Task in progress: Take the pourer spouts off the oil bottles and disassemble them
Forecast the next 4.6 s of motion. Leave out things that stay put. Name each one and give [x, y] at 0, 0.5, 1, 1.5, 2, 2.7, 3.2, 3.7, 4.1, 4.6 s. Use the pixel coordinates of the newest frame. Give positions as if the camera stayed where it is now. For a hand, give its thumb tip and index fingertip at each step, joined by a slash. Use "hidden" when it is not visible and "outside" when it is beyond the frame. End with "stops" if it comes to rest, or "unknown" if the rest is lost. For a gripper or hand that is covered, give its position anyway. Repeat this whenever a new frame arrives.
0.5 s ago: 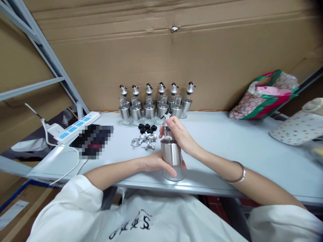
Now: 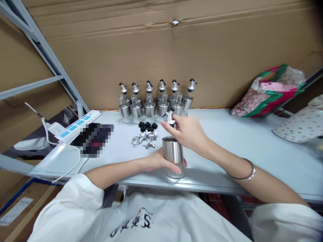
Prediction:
glass oil bottle with steel sleeve: [173, 151] [173, 151] [173, 156] [174, 155] [173, 155] [174, 151] [200, 128] [206, 113] [193, 110] [191, 110]
silver pourer spout with black stopper: [171, 120] [173, 119] [173, 120] [171, 119] [175, 117] [183, 110] [246, 69] [221, 81] [202, 87] [201, 89]
black spout lever: [169, 112] [176, 109] [178, 110] [171, 112] [179, 111] [193, 99] [266, 53] [226, 74] [207, 81] [205, 82]
left hand: [183, 175]/[184, 162] [176, 179]/[183, 164] [175, 182]/[184, 165] [176, 182]/[185, 165] [176, 181]/[183, 163] [176, 177]/[184, 161] [180, 156]/[187, 156] [180, 157]/[186, 158] stops
right hand: [160, 122]/[178, 128] [168, 121]/[168, 128] [177, 121]/[168, 128] [176, 114]/[165, 131] [183, 112]/[167, 124] [181, 113]/[177, 118] [242, 69]/[225, 89] [207, 87]/[213, 85] [195, 91]/[198, 88] [193, 91]/[195, 91]

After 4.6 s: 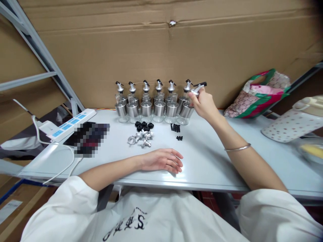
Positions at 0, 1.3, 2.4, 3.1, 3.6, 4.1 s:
silver pourer spout with black stopper: [196, 90] [169, 146] [167, 150] [169, 154] stops
black spout lever: [200, 84] [171, 138] [171, 146] hidden hidden hidden
left hand: [177, 159]/[181, 160] [170, 147]/[166, 155] [180, 161]/[172, 157] [180, 163]/[174, 164] [182, 162]/[173, 165] [179, 160]/[170, 164]
right hand: [188, 92]/[191, 92] [169, 146]/[173, 138] [170, 153]/[171, 146] [168, 148]/[174, 148] [169, 146]/[174, 150] [169, 145]/[176, 151]

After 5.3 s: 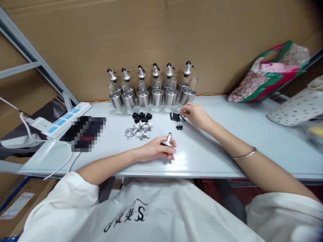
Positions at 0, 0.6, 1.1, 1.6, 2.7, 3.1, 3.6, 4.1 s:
small black spout cap: hidden hidden hidden hidden [172, 129] [173, 130] [175, 125] [177, 121]
left hand: [177, 153]/[174, 148] [178, 154]/[174, 147] [177, 144]/[174, 147] [175, 149]/[174, 146] [170, 138]/[168, 147] [172, 141]/[167, 147] [176, 145]/[171, 146] [176, 145]/[172, 146]
right hand: [184, 113]/[181, 115] [185, 118]/[181, 119] [184, 117]/[179, 117] [172, 124]/[167, 122] [173, 130]/[169, 131] [173, 131]/[173, 134] [182, 117]/[177, 120] [177, 119]/[183, 119]

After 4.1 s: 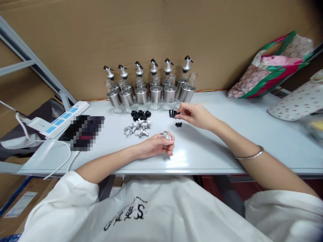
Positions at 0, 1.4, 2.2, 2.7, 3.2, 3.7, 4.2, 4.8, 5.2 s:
small black spout cap: [176, 118] [177, 123] [175, 124] stops
right hand: [176, 116]/[182, 116] [179, 119]/[178, 122] [181, 127]/[175, 125] [180, 126]/[174, 125] [174, 130]/[172, 126] [175, 127]/[172, 128] [176, 126]/[174, 124] [181, 124]/[175, 123] [180, 127]/[173, 124]

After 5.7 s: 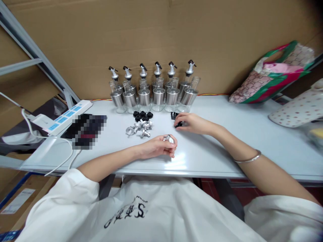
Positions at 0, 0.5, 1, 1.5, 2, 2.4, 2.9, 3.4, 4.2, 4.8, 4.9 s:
silver pourer spout with black stopper: [169, 139] [169, 139] [169, 139] [169, 139] [169, 140] [169, 139] [169, 139] [167, 139] [163, 139] [162, 137] [166, 150]
left hand: [177, 147]/[175, 147] [177, 147]/[175, 146] [177, 147]/[174, 147] [177, 147]/[175, 146] [178, 148]/[175, 146] [177, 147]/[175, 147] [178, 148]/[175, 146] [169, 128]/[164, 149] [163, 128]/[160, 148] [164, 132]/[156, 145] [172, 140]/[156, 152]
right hand: [178, 128]/[175, 127] [177, 125]/[175, 126] [180, 128]/[175, 125] [179, 127]/[175, 126] [183, 126]/[177, 124] [180, 128]/[175, 125] [177, 128]/[175, 126] [172, 138]/[164, 125] [170, 137]/[164, 137] [171, 132]/[167, 134] [170, 134]/[169, 136]

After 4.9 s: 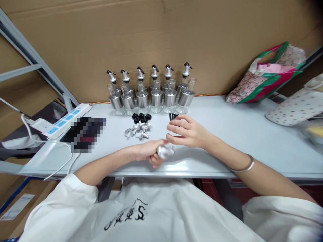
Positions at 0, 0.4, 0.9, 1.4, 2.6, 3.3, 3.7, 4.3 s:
silver pourer spout with black stopper: [165, 151] [165, 155] [163, 147] [166, 134] [171, 132] stops
left hand: [170, 141]/[155, 153] [175, 151]/[155, 156] [168, 136]/[162, 150] [164, 126]/[161, 140] [169, 128]/[168, 140] [163, 130]/[165, 138] [162, 130]/[163, 128] [162, 136]/[165, 131]
right hand: [168, 135]/[167, 137] [170, 155]/[167, 147] [167, 146]/[169, 145] [169, 137]/[174, 134] [173, 135]/[181, 133] [173, 129]/[179, 136] [173, 130]/[172, 128] [172, 131]/[172, 130]

